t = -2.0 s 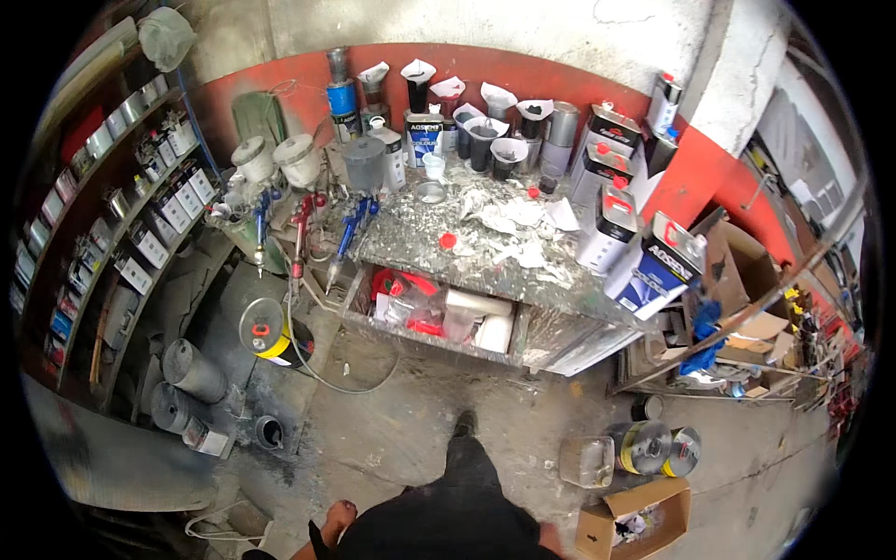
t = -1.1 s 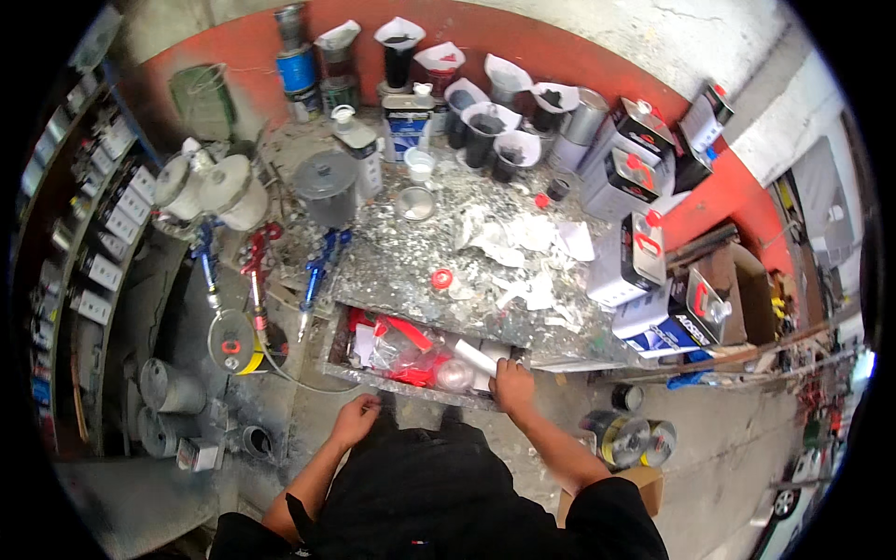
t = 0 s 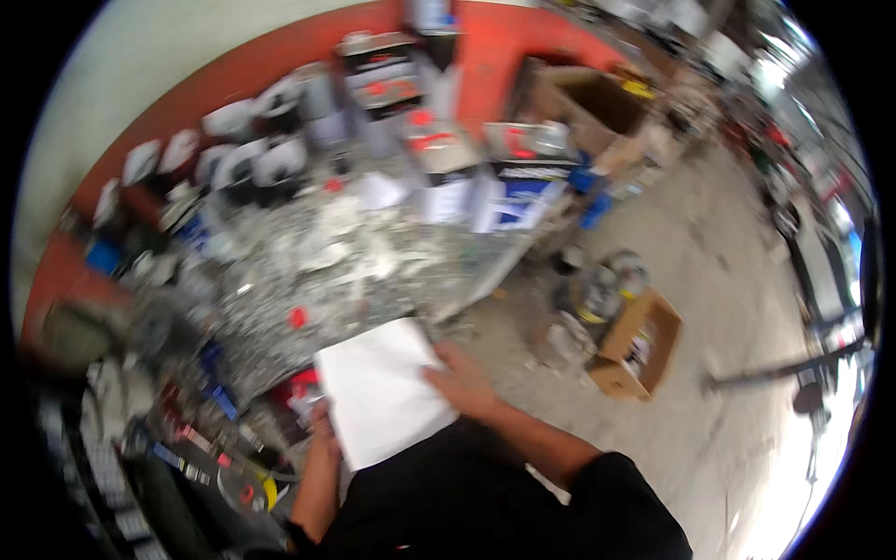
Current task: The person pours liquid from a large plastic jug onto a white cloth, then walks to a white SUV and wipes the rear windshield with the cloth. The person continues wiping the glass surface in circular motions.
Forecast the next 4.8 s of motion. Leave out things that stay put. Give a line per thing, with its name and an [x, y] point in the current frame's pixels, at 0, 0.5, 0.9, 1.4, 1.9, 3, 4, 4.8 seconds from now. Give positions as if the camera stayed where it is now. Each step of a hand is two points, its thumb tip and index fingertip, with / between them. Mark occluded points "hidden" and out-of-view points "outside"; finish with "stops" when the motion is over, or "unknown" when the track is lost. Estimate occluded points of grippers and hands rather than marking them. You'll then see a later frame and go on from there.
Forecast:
roll of white wiping cloth: [375, 392] [357, 400] [324, 393] [383, 336] [379, 334] hidden hidden hidden
piece of white cloth: hidden hidden [415, 441] [498, 391] [554, 387] [600, 370] hidden hidden
small round jug cap: hidden hidden hidden hidden hidden [640, 352] [576, 349] [584, 343]
left hand: [326, 400]/[348, 380] [361, 420]/[358, 378] [319, 393]/[313, 381] [392, 340]/[378, 330] [392, 345]/[371, 328] [612, 354]/[609, 351] [566, 342]/[570, 330] [572, 341]/[574, 328]
right hand: [422, 369]/[432, 360] [390, 384]/[382, 332] [370, 463]/[368, 463] [506, 373]/[499, 372] [570, 363]/[565, 363] [612, 354]/[600, 358] [573, 351]/[582, 347] [582, 352]/[586, 343]

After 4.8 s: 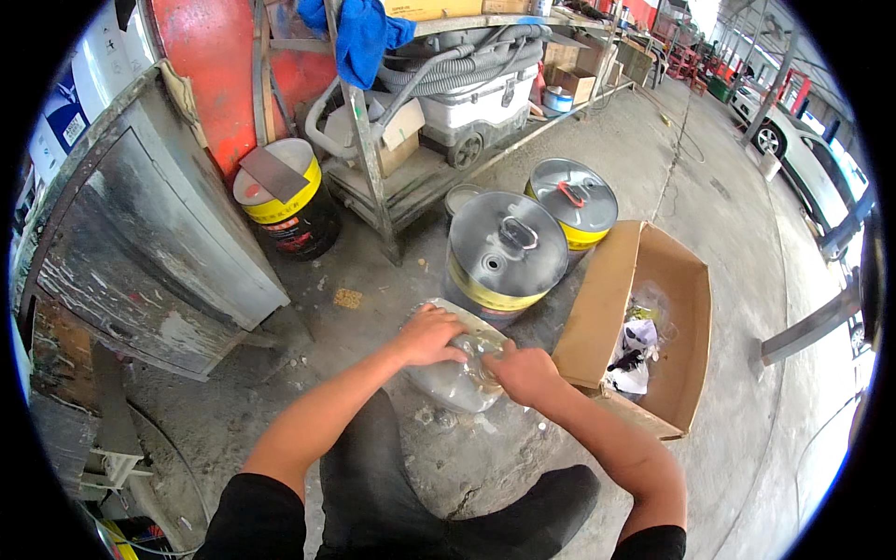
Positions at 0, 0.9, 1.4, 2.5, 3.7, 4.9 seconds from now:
piece of white cloth: hidden [531, 361] [546, 312] [494, 395] [508, 391] [515, 409]
large translucent plastic jug: [455, 358] [457, 364] [460, 361] [426, 364] [439, 370] [441, 372]
small round jug cap: [493, 360] [510, 322] [518, 276] stops
left hand: [464, 361]/[467, 332] [460, 365]/[464, 333] [443, 348]/[449, 338] [436, 354]/[436, 348] [476, 372]/[473, 368] [506, 394]/[501, 388]
right hand: [492, 383]/[500, 359] [508, 334]/[512, 308] [540, 293]/[561, 277] [496, 399]/[501, 386] [512, 392]/[513, 380] [521, 411]/[520, 400]

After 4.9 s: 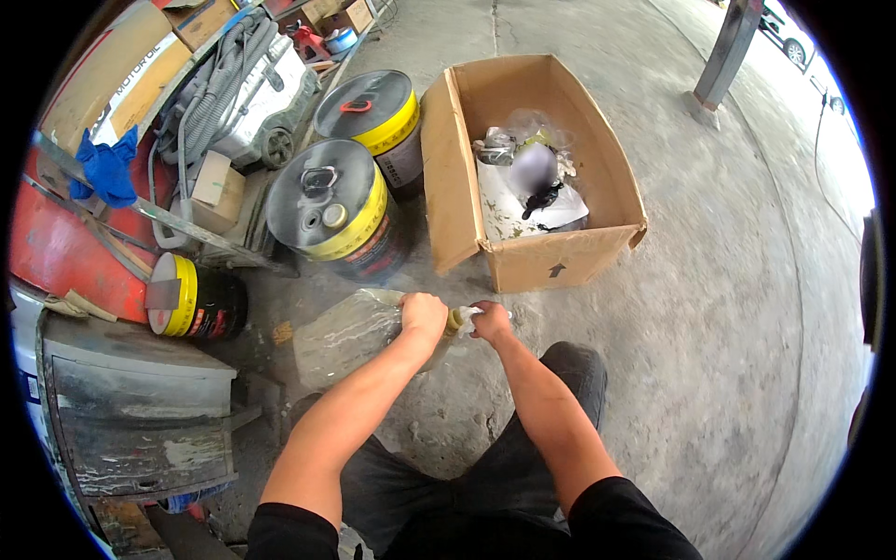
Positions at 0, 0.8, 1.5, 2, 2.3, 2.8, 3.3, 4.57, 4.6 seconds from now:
piece of white cloth: [469, 319] [475, 324] [462, 318] [440, 312] [447, 319] [451, 327] [463, 322] [447, 320] [447, 320]
large translucent plastic jug: [364, 339] [372, 340] [365, 338] [313, 347] stops
small round jug cap: [335, 216] [335, 216] [335, 216] [335, 216] [335, 216] [335, 216] [313, 222] [304, 338] [303, 339]
left hand: [431, 317]/[427, 314] [446, 321]/[442, 318] [413, 319]/[411, 321] [283, 348]/[277, 332] [268, 346]/[268, 335] [327, 232]/[317, 214] [326, 233]/[313, 213] [311, 354]/[309, 324] [311, 355]/[309, 323]
right hand: [475, 318]/[469, 308] [480, 328]/[472, 316] [470, 317]/[463, 305] [447, 310]/[443, 298] [450, 315]/[449, 305] [457, 323]/[456, 312] [471, 317]/[468, 305] [455, 314]/[451, 305] [455, 313]/[451, 305]

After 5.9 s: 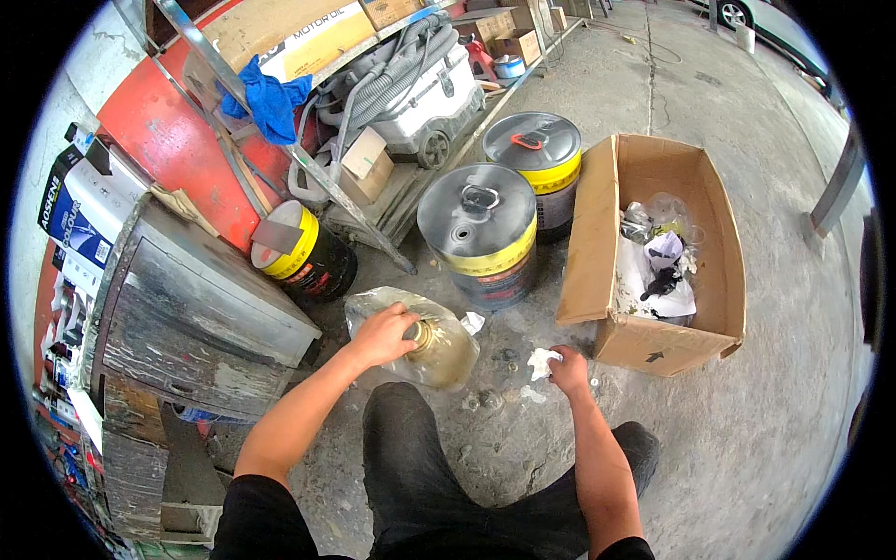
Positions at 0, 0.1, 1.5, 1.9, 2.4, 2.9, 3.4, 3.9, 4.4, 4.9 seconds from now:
left hand: [415, 346]/[416, 319] [415, 349]/[424, 323] [417, 348]/[426, 329] [417, 348]/[429, 320] [436, 339]/[414, 322] [417, 349]/[431, 324] stops

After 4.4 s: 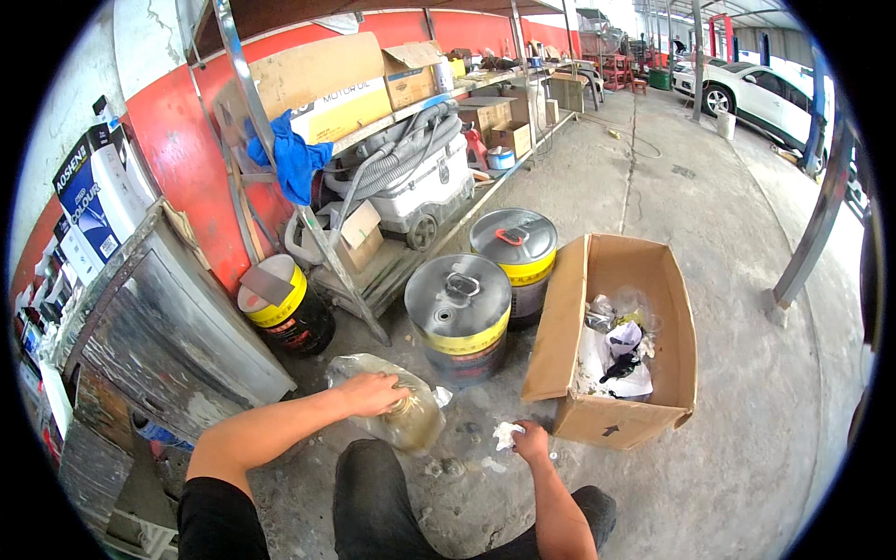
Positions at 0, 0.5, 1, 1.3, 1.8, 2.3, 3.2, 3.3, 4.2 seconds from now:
piece of white cloth: [505, 435] [502, 435] [540, 466] [778, 490] hidden hidden hidden hidden hidden
left hand: [398, 412]/[400, 391] [394, 414]/[396, 394] [423, 433]/[419, 411] outside/[502, 548] [846, 367]/[836, 368] unknown
right hand: [513, 432]/[513, 424] [509, 432]/[509, 424] [553, 463]/[552, 453] [791, 489]/[784, 485] unknown

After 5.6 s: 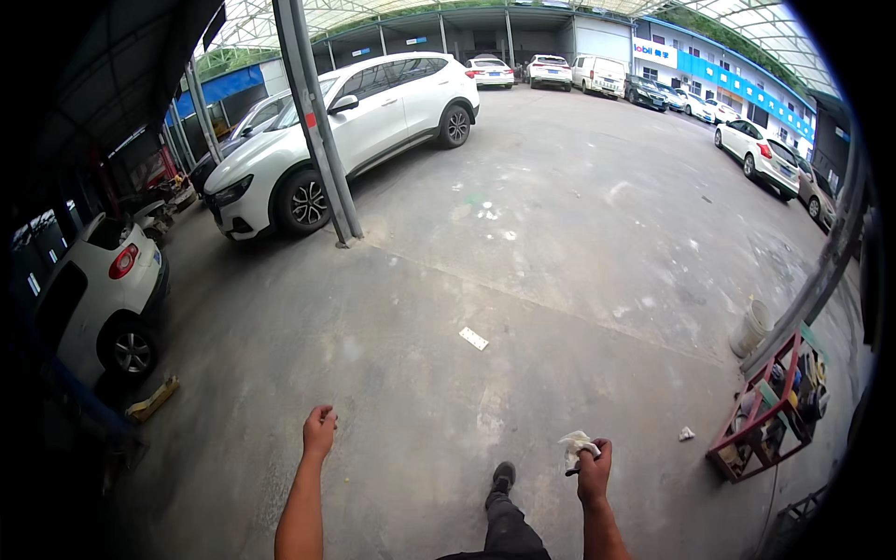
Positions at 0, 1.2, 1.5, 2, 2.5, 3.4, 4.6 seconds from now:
piece of white cloth: [578, 447] [479, 148] [495, 145] [508, 133] [507, 110] [510, 87] [470, 74]
left hand: [335, 421]/[334, 416] [438, 211]/[435, 214] [444, 225]/[442, 230] [457, 120]/[456, 122] [475, 153]/[474, 156] [488, 125]/[487, 128] [470, 88]/[468, 89]
right hand: [583, 453]/[590, 447] [480, 149]/[479, 148] [495, 145]/[496, 146] [509, 132]/[509, 134] [507, 110]/[507, 111] [511, 86]/[511, 87] [471, 73]/[470, 74]

